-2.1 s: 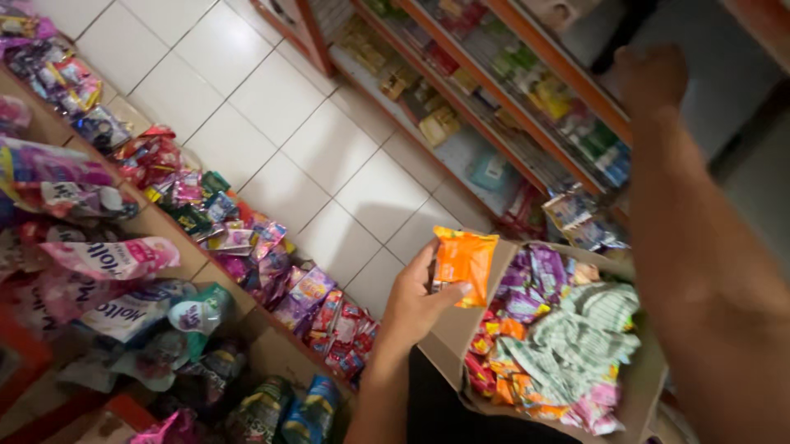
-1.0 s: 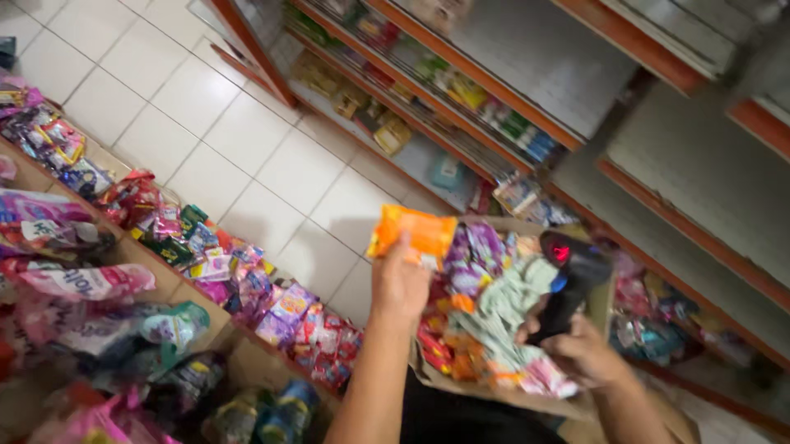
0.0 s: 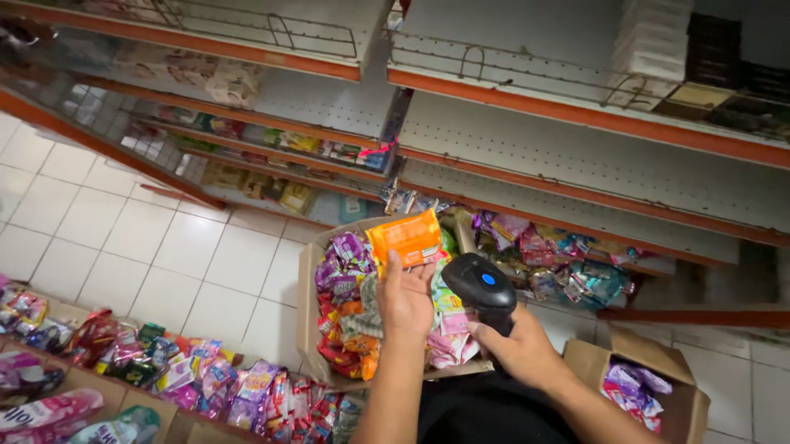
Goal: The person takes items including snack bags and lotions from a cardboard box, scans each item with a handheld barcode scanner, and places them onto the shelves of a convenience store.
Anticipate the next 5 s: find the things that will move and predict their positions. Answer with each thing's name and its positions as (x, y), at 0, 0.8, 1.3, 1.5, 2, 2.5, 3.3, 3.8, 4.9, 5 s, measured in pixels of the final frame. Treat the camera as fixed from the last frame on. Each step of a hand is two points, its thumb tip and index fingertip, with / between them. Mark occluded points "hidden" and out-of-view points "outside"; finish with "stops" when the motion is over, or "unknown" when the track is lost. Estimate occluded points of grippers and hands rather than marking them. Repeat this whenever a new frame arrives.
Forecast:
orange Jelita packet: (405, 239) (393, 307) (449, 300) (495, 317) (727, 336) outside (775, 301) outside hidden hidden
black handheld barcode scanner: (484, 296) (435, 311) (421, 312) (416, 313) (403, 314) (403, 314) (403, 314) (403, 314) (403, 314) (403, 321)
left hand: (389, 254)/(398, 235) (375, 309)/(375, 297) (434, 308)/(448, 294) (493, 298)/(506, 308) (702, 326)/(711, 327) (757, 309)/(765, 320) (742, 312)/(737, 295) (653, 324)/(644, 316) (423, 351)/(421, 347) (382, 358)/(382, 356)
right hand: (472, 327)/(473, 315) (425, 332)/(430, 302) (454, 327)/(468, 285) (514, 329)/(527, 287) (726, 329)/(712, 322) outside (770, 328)/(768, 302) outside (452, 353)/(446, 344) (421, 358)/(423, 341)

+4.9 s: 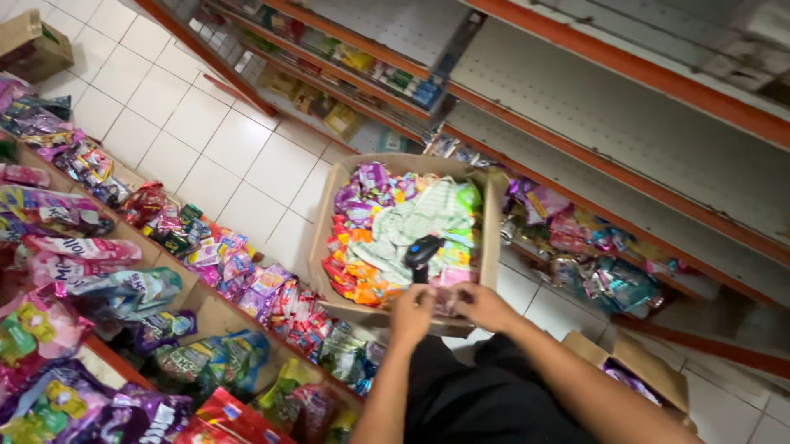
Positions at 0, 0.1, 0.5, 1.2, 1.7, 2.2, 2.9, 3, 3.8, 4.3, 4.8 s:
orange Jelita packet: hidden hidden hidden hidden hidden outside hidden hidden (466, 270) (429, 290) hidden
black handheld barcode scanner: (421, 258) (421, 263) (426, 266) (446, 265) (443, 261) (471, 271) (471, 271) (471, 271) (471, 271) (471, 271) (484, 270)
left hand: (431, 291)/(430, 288) (390, 286)/(391, 285) (391, 302)/(388, 289) (379, 287)/(376, 281) (381, 290)/(379, 282) (390, 290)/(385, 285) (427, 304)/(420, 299) (422, 303)/(414, 298) (391, 278)/(387, 273) (382, 268)/(379, 257) (403, 253)/(391, 238)
right hand: (457, 304)/(454, 295) (426, 299)/(433, 286) (411, 283)/(429, 267) (444, 286)/(457, 279) (444, 289)/(461, 275) (668, 285)/(675, 282) (757, 230)/(788, 228) (761, 238)/outside (459, 289)/(490, 251) (420, 297)/(436, 278) (489, 298)/(495, 283)

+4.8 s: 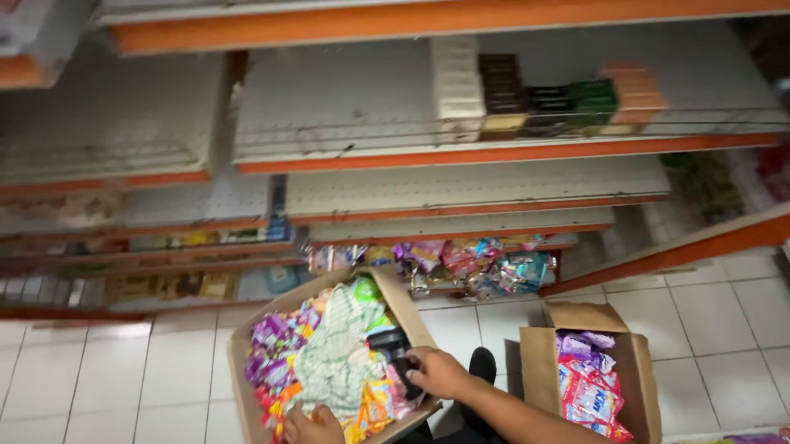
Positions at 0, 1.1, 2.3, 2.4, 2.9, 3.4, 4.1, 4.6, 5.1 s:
green checked cloth: (334, 353) (334, 353) (334, 353) (334, 353) (334, 353) (334, 353) (311, 375) (342, 401) (330, 429)
orange Jelita packet: hidden hidden hidden hidden hidden (331, 407) (341, 411) (298, 409) outside
left hand: (320, 400)/(300, 396) (458, 340)/(444, 332) (441, 297)/(428, 283) (458, 275)/(446, 261) (369, 387)/(343, 395) (352, 408)/(318, 418) (312, 400)/(323, 395) (304, 398)/(302, 391) outside
right hand: (413, 377)/(409, 357) (502, 331)/(500, 330) (569, 169)/(578, 145) (586, 168)/(593, 144) (413, 370)/(405, 358) (361, 392)/(358, 379) (305, 368)/(300, 375) (311, 369)/(315, 385) (379, 423)/(353, 388)

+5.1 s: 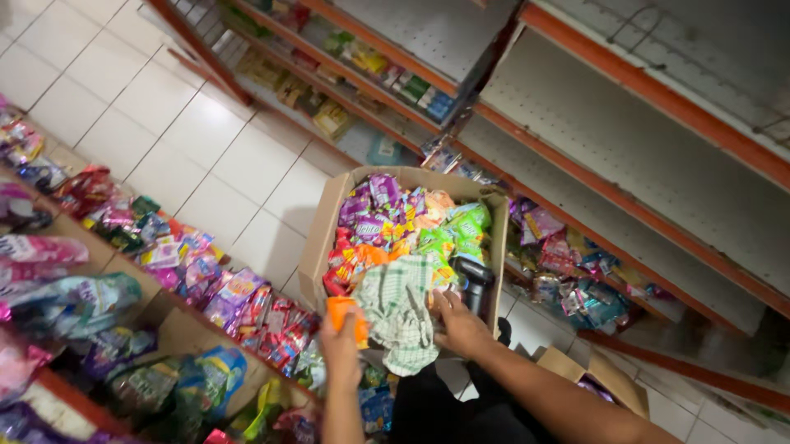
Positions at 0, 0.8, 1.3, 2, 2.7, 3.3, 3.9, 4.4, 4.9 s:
black handheld barcode scanner: (474, 282) (474, 282) (474, 282) (467, 290) (493, 289) (478, 308) (472, 299) (452, 295) (436, 305)
green checked cloth: (400, 308) (460, 198) (454, 215) stops
orange Jelita packet: (347, 321) (339, 356) (377, 316) (389, 315) (431, 314) (419, 300) (415, 304) (414, 334) (564, 347)
left hand: (350, 309)/(350, 304) (342, 347)/(343, 342) (366, 303)/(373, 297) (379, 300)/(389, 295) (430, 307)/(428, 296) (411, 272)/(418, 275) (406, 275)/(415, 281) (403, 310)/(409, 315) (569, 358)/(561, 329)
right hand: (432, 337)/(431, 294) (447, 232)/(453, 206) (474, 295)/(486, 264) (466, 296)/(482, 278) (492, 309)/(496, 308) (489, 339)/(482, 319) (481, 326)/(479, 311) (458, 321)/(469, 288) (569, 341)/(558, 335)

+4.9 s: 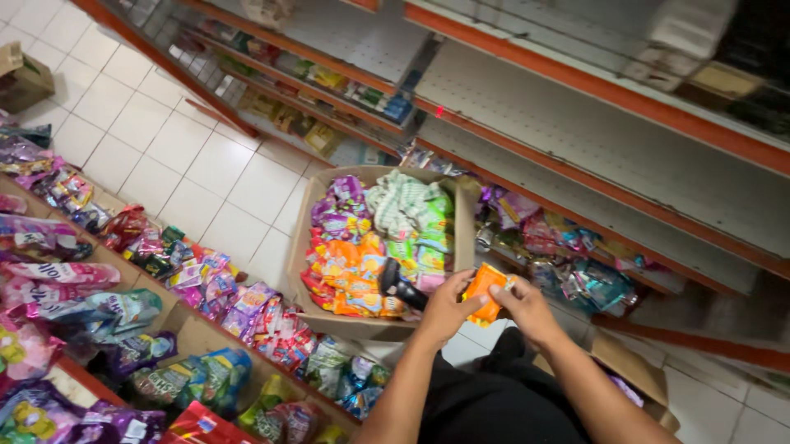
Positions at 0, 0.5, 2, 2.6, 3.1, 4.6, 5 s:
orange Jelita packet: (486, 294) (604, 304) outside outside outside outside outside
left hand: (484, 300)/(479, 277) (561, 316)/(565, 313) outside outside outside outside outside
right hand: (493, 288)/(488, 286) (611, 320)/(611, 302) outside outside outside outside outside

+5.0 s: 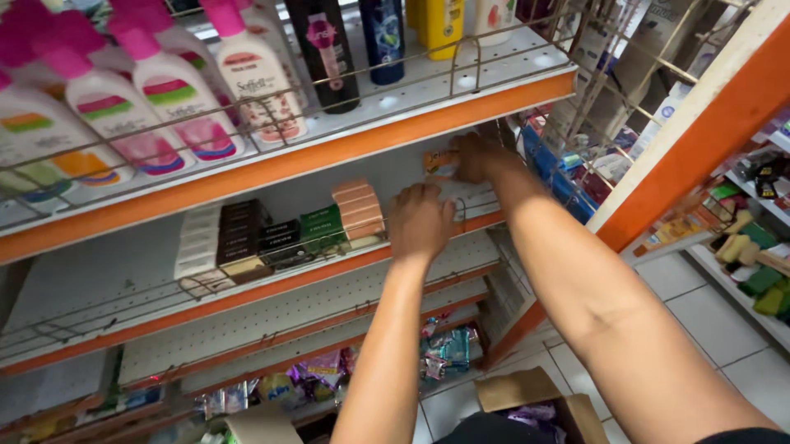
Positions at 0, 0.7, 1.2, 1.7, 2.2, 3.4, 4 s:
left hand: (455, 196)/(441, 188) (451, 195)/(438, 198) (459, 191)/(441, 199) (464, 193)/(444, 201) (463, 195)/(442, 203) (466, 200)/(443, 202) (455, 313)/(426, 281)
right hand: (455, 180)/(450, 155) (431, 106)/(439, 76) (425, 108)/(435, 78) (426, 109)/(438, 78) (426, 109)/(438, 77) (404, 118)/(415, 81) (348, 193)/(343, 176)

